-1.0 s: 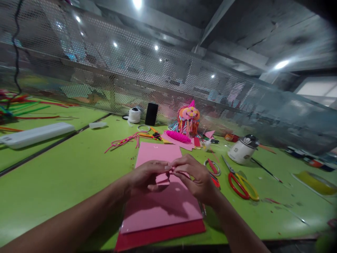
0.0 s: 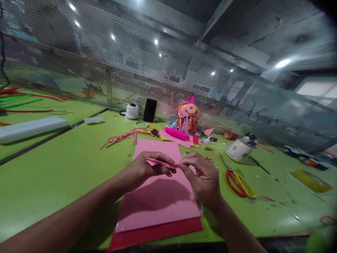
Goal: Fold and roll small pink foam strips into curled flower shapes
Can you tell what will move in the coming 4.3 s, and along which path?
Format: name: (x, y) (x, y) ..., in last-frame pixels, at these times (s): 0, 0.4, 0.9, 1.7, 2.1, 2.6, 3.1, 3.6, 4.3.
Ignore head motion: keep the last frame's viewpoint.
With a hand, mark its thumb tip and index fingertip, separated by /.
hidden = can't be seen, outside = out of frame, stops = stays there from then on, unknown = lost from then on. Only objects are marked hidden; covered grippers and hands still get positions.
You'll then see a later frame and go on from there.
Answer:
left hand: (171, 172)/(175, 166) (172, 174)/(176, 169) (174, 175)/(178, 171) (173, 171)/(179, 169) (171, 171)/(179, 167) (170, 174)/(180, 170) (173, 174)/(181, 170) stops
right hand: (182, 168)/(180, 167) (185, 170)/(183, 167) (184, 173)/(183, 168) (188, 172)/(185, 168) (190, 177)/(184, 169) stops

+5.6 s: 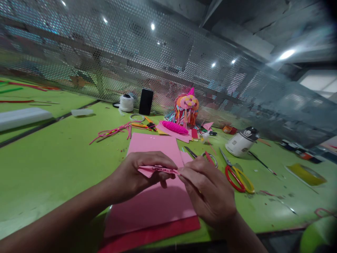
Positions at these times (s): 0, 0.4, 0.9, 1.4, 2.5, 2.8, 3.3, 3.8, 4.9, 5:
left hand: (170, 176)/(180, 171) (170, 174)/(181, 170) (169, 175)/(182, 169) (169, 174)/(181, 168) (171, 174)/(183, 170) (170, 174)/(182, 169) (169, 175)/(183, 169) (166, 175)/(182, 170) (166, 167)/(167, 170) (166, 167)/(167, 171)

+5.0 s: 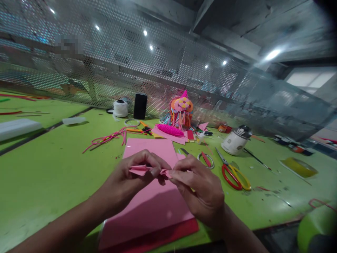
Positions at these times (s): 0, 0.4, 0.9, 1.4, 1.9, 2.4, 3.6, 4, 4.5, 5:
small pink cut foam piece: (148, 170) (149, 167) (149, 170) (150, 173) (147, 167) (153, 170) (153, 164) (153, 164) (149, 162) (148, 164)
left hand: (159, 173)/(160, 176) (158, 170)/(159, 174) (157, 171)/(159, 174) (161, 174)/(162, 177) (159, 169)/(162, 173) (164, 177)/(166, 176) (167, 175)/(166, 172) (166, 175)/(167, 173) (160, 166)/(159, 169) (159, 168)/(153, 173)
right hand: (177, 184)/(168, 176) (177, 183)/(168, 174) (176, 182)/(168, 175) (174, 180)/(166, 177) (173, 178)/(166, 173) (173, 175)/(167, 177) (170, 171)/(166, 173) (168, 172)/(163, 176) (166, 169)/(167, 176) (162, 172)/(164, 181)

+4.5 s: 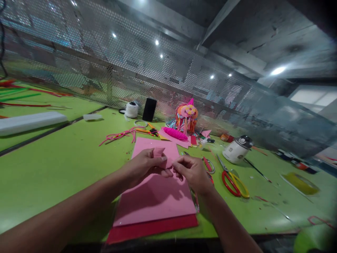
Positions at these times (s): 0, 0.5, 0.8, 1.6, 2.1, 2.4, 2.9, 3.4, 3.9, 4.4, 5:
small pink cut foam piece: (161, 156) (160, 157) (160, 157) (158, 159) (165, 156) (159, 157) (154, 162) (158, 159) (162, 158) (170, 157) (171, 158)
left hand: (170, 160)/(168, 162) (170, 161)/(164, 165) (169, 159)/(166, 163) (169, 160)/(166, 167) (161, 147)/(172, 153) (158, 145)/(166, 138) (152, 138)/(161, 154) (150, 137)/(165, 138) (161, 149)/(165, 139) (168, 155)/(176, 151) (171, 158)/(178, 159)
right hand: (175, 163)/(174, 170) (171, 165)/(172, 174) (169, 163)/(170, 171) (165, 166)/(164, 169) (174, 159)/(173, 164) (166, 163)/(165, 167) (158, 169)/(158, 172) (163, 166)/(163, 169) (165, 164)/(166, 169) (176, 158)/(169, 157) (176, 160)/(172, 167)

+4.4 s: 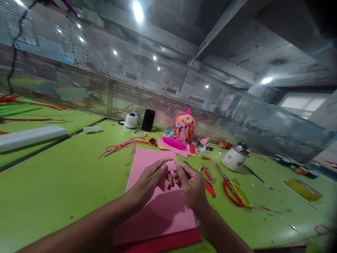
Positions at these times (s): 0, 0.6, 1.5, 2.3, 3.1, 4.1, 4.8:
larger pink foam offcut: (192, 180) (192, 180) (192, 180) (188, 167) (154, 174) (166, 179) (163, 181)
left hand: (169, 165)/(176, 160) (172, 168)/(178, 169) (152, 162)/(151, 150) (151, 154)/(147, 155) (163, 161)/(164, 170) (167, 168)/(176, 172) (171, 170)/(174, 168)
right hand: (177, 167)/(170, 167) (177, 170)/(173, 177) (187, 158)/(186, 163) (197, 162)/(197, 171) (170, 167)/(165, 165) (175, 162)/(178, 165) (177, 160)/(177, 158)

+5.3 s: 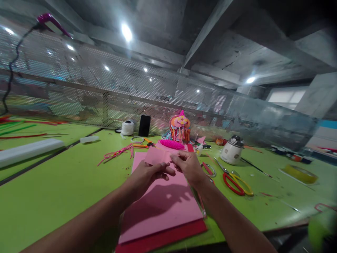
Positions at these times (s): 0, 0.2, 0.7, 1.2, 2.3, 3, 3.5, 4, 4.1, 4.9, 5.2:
larger pink foam offcut: (158, 157) (157, 156) (161, 155) (165, 165) (161, 164) (160, 165) (160, 165) (161, 165) (161, 165) (163, 166) (160, 167)
left hand: (167, 163)/(172, 170) (165, 161)/(170, 165) (162, 157)/(160, 161) (165, 162)/(168, 165) (164, 157)/(161, 165) (165, 159)/(162, 168) (164, 159)/(162, 169) (164, 160)/(162, 168) (164, 160)/(162, 168) (165, 161)/(162, 168) (164, 161)/(160, 165)
right hand: (171, 155)/(173, 165) (170, 157)/(173, 165) (165, 165)/(166, 176) (171, 163)/(165, 157) (173, 169)/(162, 162) (167, 171)/(159, 170) (166, 172)/(160, 171) (167, 173)/(159, 172) (168, 172)/(159, 173) (163, 165)/(164, 168) (162, 166)/(165, 169)

